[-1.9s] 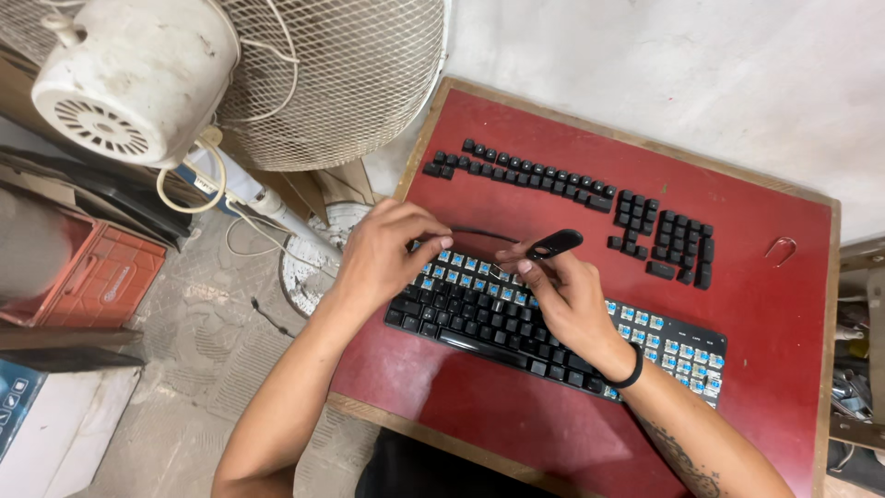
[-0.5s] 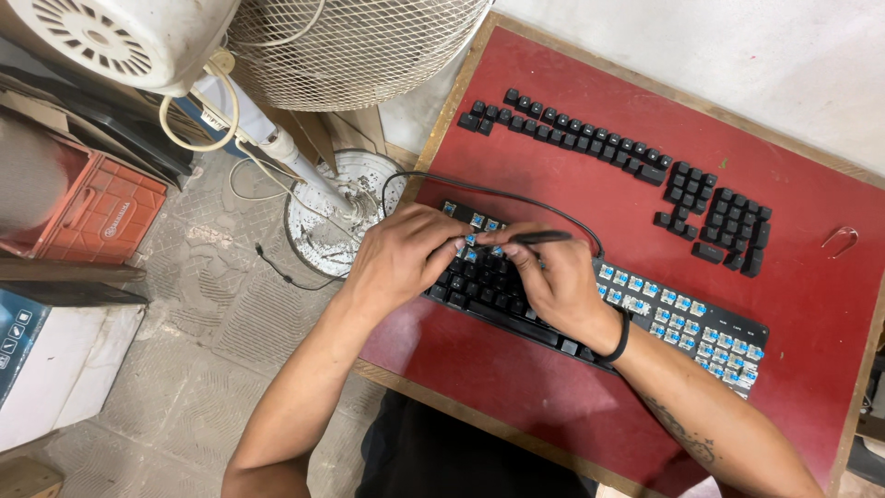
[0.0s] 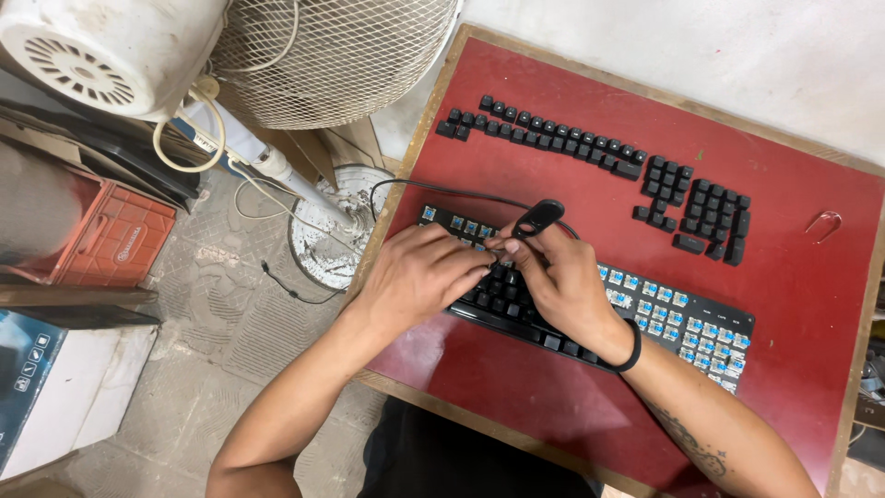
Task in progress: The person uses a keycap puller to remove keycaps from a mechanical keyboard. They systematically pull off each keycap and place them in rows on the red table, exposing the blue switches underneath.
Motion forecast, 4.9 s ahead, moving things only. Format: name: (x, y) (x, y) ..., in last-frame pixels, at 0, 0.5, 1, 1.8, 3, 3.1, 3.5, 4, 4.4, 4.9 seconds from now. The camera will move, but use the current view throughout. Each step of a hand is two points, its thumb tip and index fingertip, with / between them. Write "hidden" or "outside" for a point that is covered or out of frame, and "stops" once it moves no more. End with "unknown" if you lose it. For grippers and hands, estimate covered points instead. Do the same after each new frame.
black-handled wire keycap puller: (532, 223) (582, 210) (630, 213) (636, 214) (488, 244) (483, 250) (508, 252) (537, 221) (554, 223) (588, 214)
black keycap: (495, 255) (522, 244) (501, 208) (478, 135) stops
black keycap: hidden hidden hidden hidden hidden hidden (458, 262) (494, 252) (508, 251) hidden
left hand: (488, 267)/(487, 259) (524, 250)/(525, 240) (496, 221)/(499, 211) (477, 136)/(465, 141) (456, 235)/(460, 229) (455, 237)/(463, 230) (455, 239)/(459, 234) (489, 260)/(488, 254) (501, 262)/(493, 256) (488, 224)/(487, 221)
right hand: (510, 241)/(502, 234) (554, 226)/(545, 218) (599, 230)/(593, 216) (602, 231)/(597, 219) (477, 256)/(484, 256) (472, 261)/(475, 255) (480, 257)/(471, 254) (512, 236)/(506, 232) (526, 237)/(521, 226) (564, 226)/(556, 220)

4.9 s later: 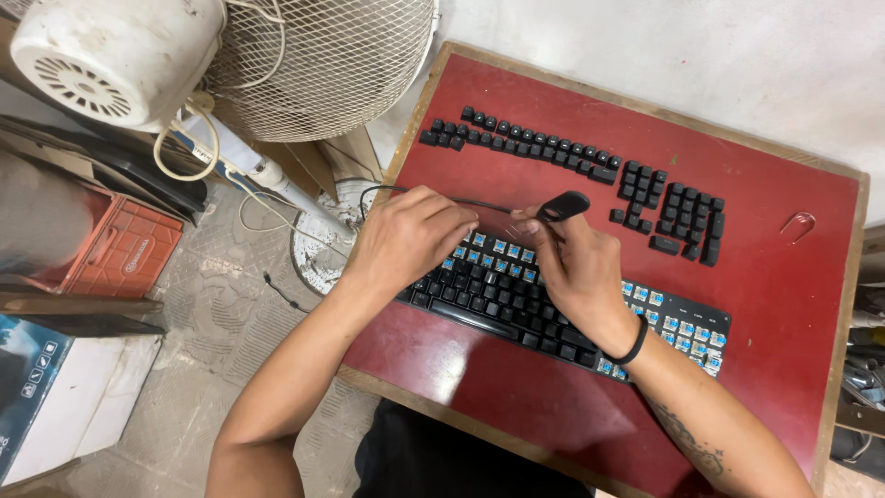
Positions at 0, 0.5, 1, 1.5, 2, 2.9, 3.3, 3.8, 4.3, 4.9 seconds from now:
black-handled wire keycap puller: (556, 210) (578, 217) (629, 300) (691, 482) outside outside outside (672, 489) (579, 289) (552, 221)
black keycap: hidden hidden hidden hidden hidden hidden (476, 450) (492, 473) (535, 311) (528, 246)
left hand: (465, 222)/(464, 220) (454, 271)/(454, 268) (436, 399)/(440, 387) (422, 478)/(422, 465) outside (493, 392)/(492, 384) (474, 457)/(484, 444) (491, 475)/(491, 460) (537, 299)/(534, 298) (533, 234)/(527, 225)
right hand: (534, 222)/(527, 216) (550, 232)/(546, 224) (587, 303)/(586, 295) (655, 468)/(670, 457) outside outside outside (621, 478)/(620, 456) (544, 320)/(546, 304) (541, 256)/(539, 249)

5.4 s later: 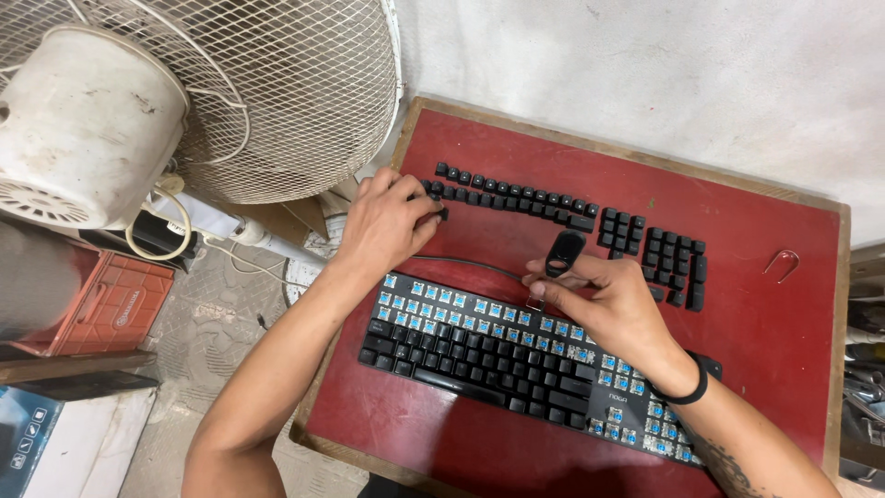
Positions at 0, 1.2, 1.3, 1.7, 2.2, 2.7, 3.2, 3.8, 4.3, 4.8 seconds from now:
black-handled wire keycap puller: (561, 257) (468, 301) (466, 306) (452, 336) (510, 285) (547, 284) (565, 287) stops
black keycap: hidden hidden hidden (433, 347) (446, 324) (470, 318) (490, 312) (490, 315) stops
blue keyboard switch: hidden hidden hidden hidden hidden (459, 318) (438, 321) (446, 336) (445, 338) hidden
left hand: (435, 219)/(432, 213) (440, 295)/(436, 289) (441, 295)/(439, 290) (441, 294)/(438, 291) (445, 324)/(445, 312) (475, 321)/(468, 305) (441, 326)/(442, 317) (441, 335)/(435, 329) (444, 333)/(438, 331) (442, 326)/(434, 309)
right hand: (537, 287)/(532, 272) (455, 320)/(452, 307) (457, 325)/(451, 312) (446, 341)/(441, 335) (488, 299)/(478, 294) (517, 296)/(505, 290) (534, 295)/(524, 289) (530, 294)/(520, 289) stops

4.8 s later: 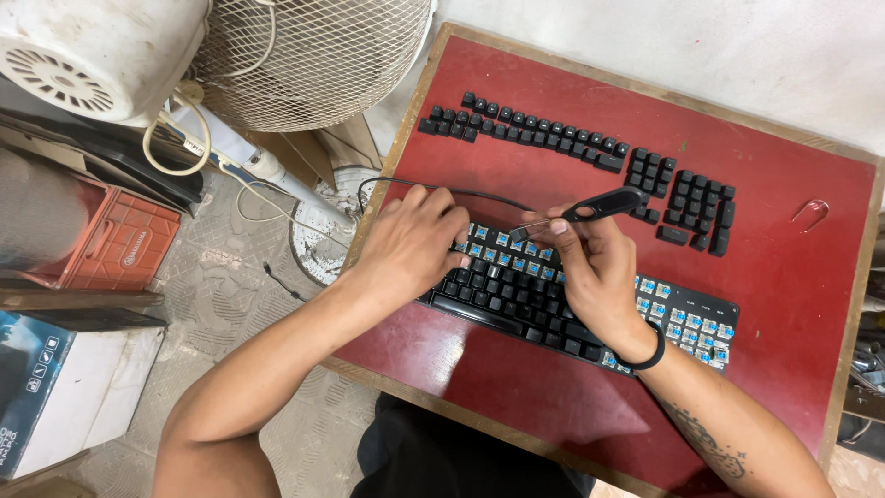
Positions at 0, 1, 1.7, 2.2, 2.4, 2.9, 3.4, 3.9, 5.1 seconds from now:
black-handled wire keycap puller: (592, 209) (591, 211) (608, 194) (610, 193) (611, 192) (537, 227) (487, 268) (545, 228) (599, 186)
black keycap: (519, 235) (522, 243) (499, 182) (487, 148) (483, 138) stops
black keycap: hidden hidden hidden hidden hidden hidden hidden (490, 245) (531, 241)
left hand: (461, 259)/(454, 241) (521, 248)/(518, 235) (475, 158)/(469, 155) (478, 140)/(470, 139) (470, 151)/(465, 144) (464, 253)/(466, 249) (461, 249)/(463, 246) (484, 270)/(488, 257) (521, 236)/(515, 225)
right hand: (557, 218)/(546, 214) (559, 224)/(548, 208) (579, 208)/(565, 197) (578, 208)/(564, 199) (580, 206)/(567, 196) (515, 248)/(510, 234) (480, 270)/(476, 261) (521, 237)/(516, 231) (573, 204)/(568, 193)

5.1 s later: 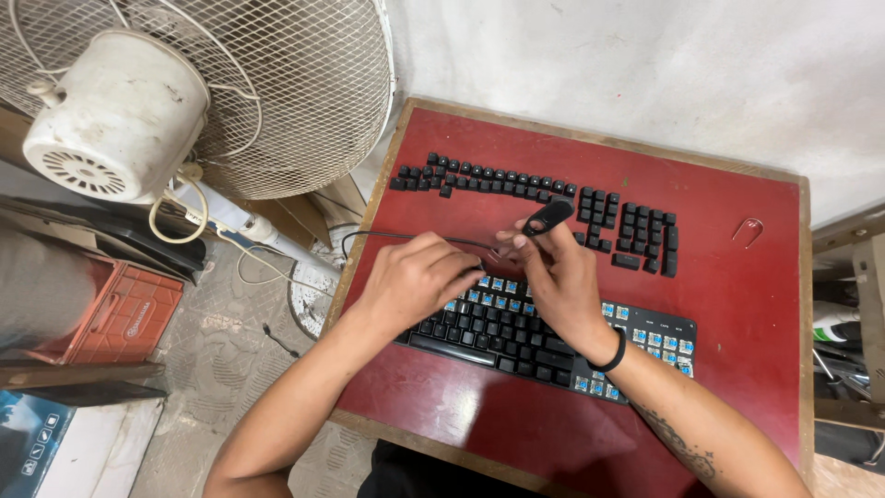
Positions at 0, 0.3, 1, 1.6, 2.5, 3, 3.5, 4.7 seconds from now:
black-handled wire keycap puller: (542, 221) (562, 216) (555, 221) (484, 280) (541, 241) (563, 227) (557, 230) (531, 250)
black keycap: (477, 270) (450, 219) (458, 193) stops
black keycap: hidden hidden hidden hidden (475, 276) (496, 258) (495, 262) (494, 270)
blue keyboard switch: hidden hidden hidden hidden (469, 280) (455, 295) (464, 310) hidden
left hand: (480, 270)/(475, 261) (446, 223)/(445, 216) (447, 200)/(445, 196) (456, 282)/(458, 276) (478, 284)/(473, 269) (458, 298)/(460, 290) (461, 308)/(457, 309) (484, 275)/(480, 275)
right hand: (522, 238)/(517, 230) (540, 233)/(533, 221) (536, 241)/(530, 231) (478, 296)/(473, 293) (517, 256)/(512, 250) (538, 240)/(535, 234) (532, 244)/(527, 238) (510, 263)/(510, 253)

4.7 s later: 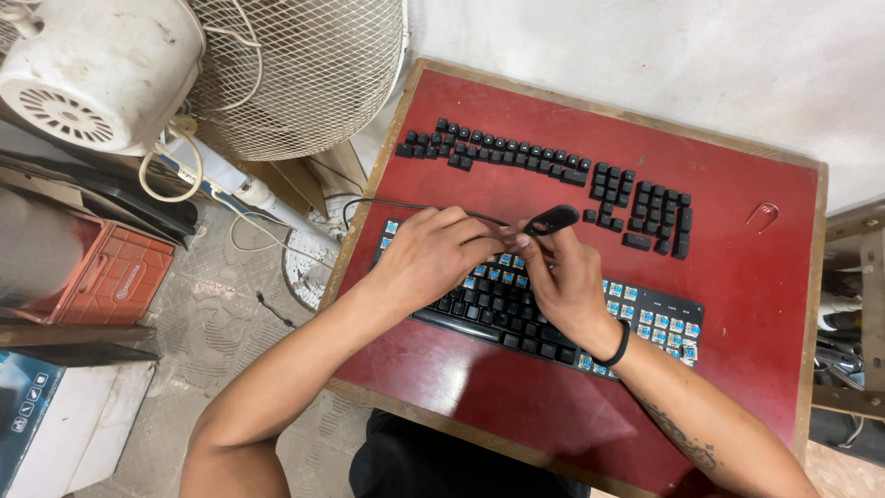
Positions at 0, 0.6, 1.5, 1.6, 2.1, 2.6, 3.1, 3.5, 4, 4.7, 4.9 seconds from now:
black-handled wire keycap puller: (545, 224) (572, 200) (565, 203) (559, 207) (499, 263) (515, 276) (560, 224) (563, 232) (585, 213) (592, 217) (593, 216)
black keycap: (506, 243) (482, 216) (478, 167) stops
black keycap: hidden hidden hidden hidden hidden (488, 284) (498, 258) (496, 264) (517, 244) (528, 252) (527, 253)
blue keyboard switch: hidden hidden hidden hidden hidden hidden (488, 264) (486, 269) (476, 274) (486, 295) (487, 292)
left hand: (494, 249)/(490, 248) (477, 226)/(479, 220) (468, 178)/(464, 174) (469, 196)/(464, 189) (470, 258)/(469, 253) (472, 260)/(471, 255) (505, 264)/(492, 252) (497, 264)/(487, 262) (477, 282)/(480, 269) (478, 290)/(479, 282) (483, 287)/(480, 280)
right hand: (523, 237)/(523, 227) (551, 216)/(545, 209) (546, 222)/(539, 209) (540, 228)/(531, 213) (496, 279)/(489, 275) (500, 277)/(488, 271) (537, 235)/(532, 228) (539, 241)/(531, 235) (561, 226)/(554, 218) (567, 229)/(560, 223) (568, 228)/(561, 223)

